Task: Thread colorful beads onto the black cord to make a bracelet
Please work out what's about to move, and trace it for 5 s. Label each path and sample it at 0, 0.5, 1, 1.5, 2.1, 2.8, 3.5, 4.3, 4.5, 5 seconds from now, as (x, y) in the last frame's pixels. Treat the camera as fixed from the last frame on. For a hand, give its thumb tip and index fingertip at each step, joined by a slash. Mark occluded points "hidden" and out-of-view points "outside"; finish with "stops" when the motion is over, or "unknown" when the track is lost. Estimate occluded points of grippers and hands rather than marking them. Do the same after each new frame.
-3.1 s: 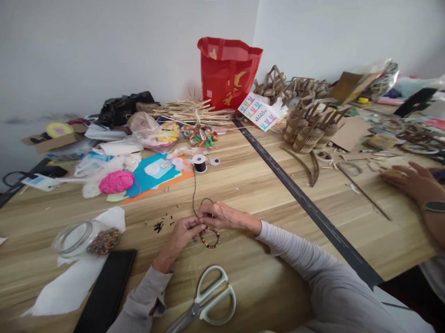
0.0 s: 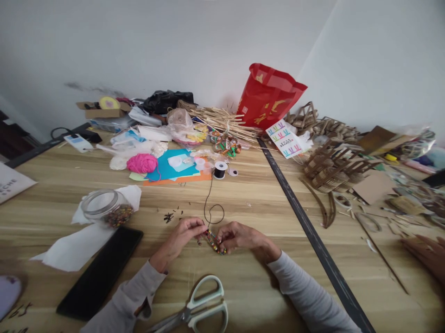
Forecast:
left hand: (210, 228)/(205, 234) (216, 233)/(209, 236) (221, 234)/(214, 238) (223, 234)/(216, 240) (222, 233)/(216, 239) (222, 232)/(215, 235) (221, 232)/(215, 236) (220, 230)/(215, 232) (220, 232)/(216, 222) (215, 235)/(220, 232)
right hand: (220, 250)/(220, 248) (219, 233)/(214, 228) (219, 234)/(217, 236) (223, 235)/(220, 236) (222, 236)/(218, 235) (219, 234)/(217, 234) (219, 237)/(219, 239) (222, 236)/(220, 235) stops

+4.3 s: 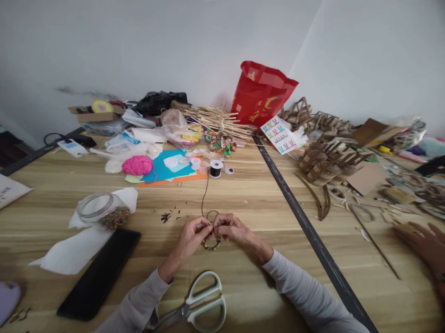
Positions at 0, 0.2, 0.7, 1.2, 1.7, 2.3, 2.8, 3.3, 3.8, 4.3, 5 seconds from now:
left hand: (216, 227)/(211, 229) (216, 229)/(212, 219) (211, 232)/(216, 229) (211, 229)/(217, 230) (211, 232)/(216, 232) stops

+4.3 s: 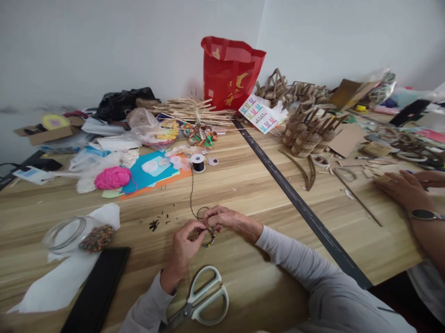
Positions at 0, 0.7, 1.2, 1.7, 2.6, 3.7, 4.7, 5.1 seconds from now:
right hand: (207, 226)/(209, 226) (208, 225)/(209, 227) (210, 226)/(209, 227) (211, 225)/(210, 225) (203, 226)/(201, 224) (205, 227)/(204, 229) (204, 225)/(204, 228) (205, 224)/(199, 221)

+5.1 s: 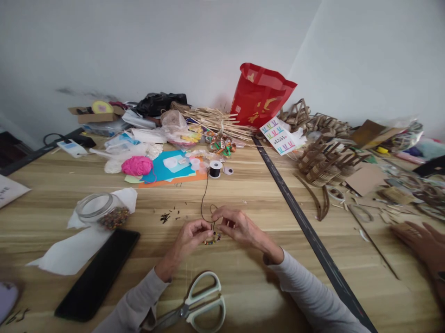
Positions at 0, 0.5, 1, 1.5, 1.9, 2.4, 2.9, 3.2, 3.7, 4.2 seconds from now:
left hand: (215, 233)/(210, 235) (214, 231)/(212, 234) (213, 225)/(215, 229) (212, 228)/(216, 232) (213, 225)/(214, 231) (214, 224)/(212, 226) (213, 224)/(216, 226) (213, 224)/(217, 227) (217, 231)/(216, 232) (219, 231)/(214, 231)
right hand: (218, 227)/(213, 223) (216, 229)/(214, 232) (219, 225)/(220, 225) (221, 225)/(220, 226) (221, 226)/(220, 229) (223, 225)/(219, 229) (223, 223)/(219, 225) (221, 224)/(217, 226) (218, 226)/(216, 229) (219, 226)/(215, 222)

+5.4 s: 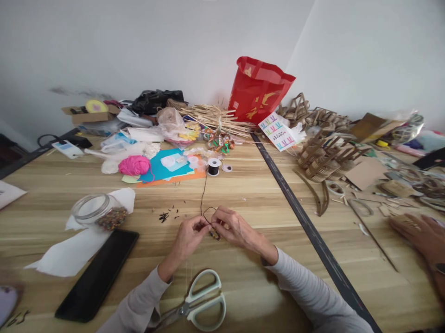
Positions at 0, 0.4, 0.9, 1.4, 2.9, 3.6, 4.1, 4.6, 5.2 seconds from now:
colorful beaded bracelet on black cord: (214, 233) (213, 235) (211, 238) (212, 239) (214, 239) (211, 242) (208, 239) (209, 239) (212, 239)

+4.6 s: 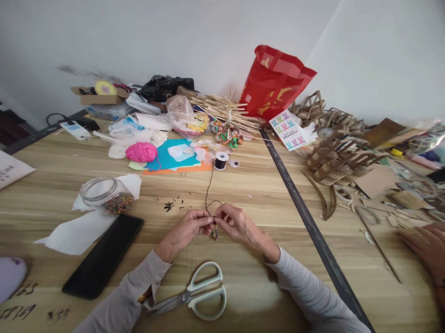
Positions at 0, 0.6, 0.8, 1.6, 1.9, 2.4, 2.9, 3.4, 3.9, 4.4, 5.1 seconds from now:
left hand: (216, 220)/(214, 224) (219, 221)/(214, 225) (219, 222)/(215, 228) (217, 221)/(214, 226) (215, 218)/(213, 223) (211, 215)/(210, 218) (210, 214)/(208, 217) (213, 216)/(209, 220) (216, 220)/(213, 222) stops

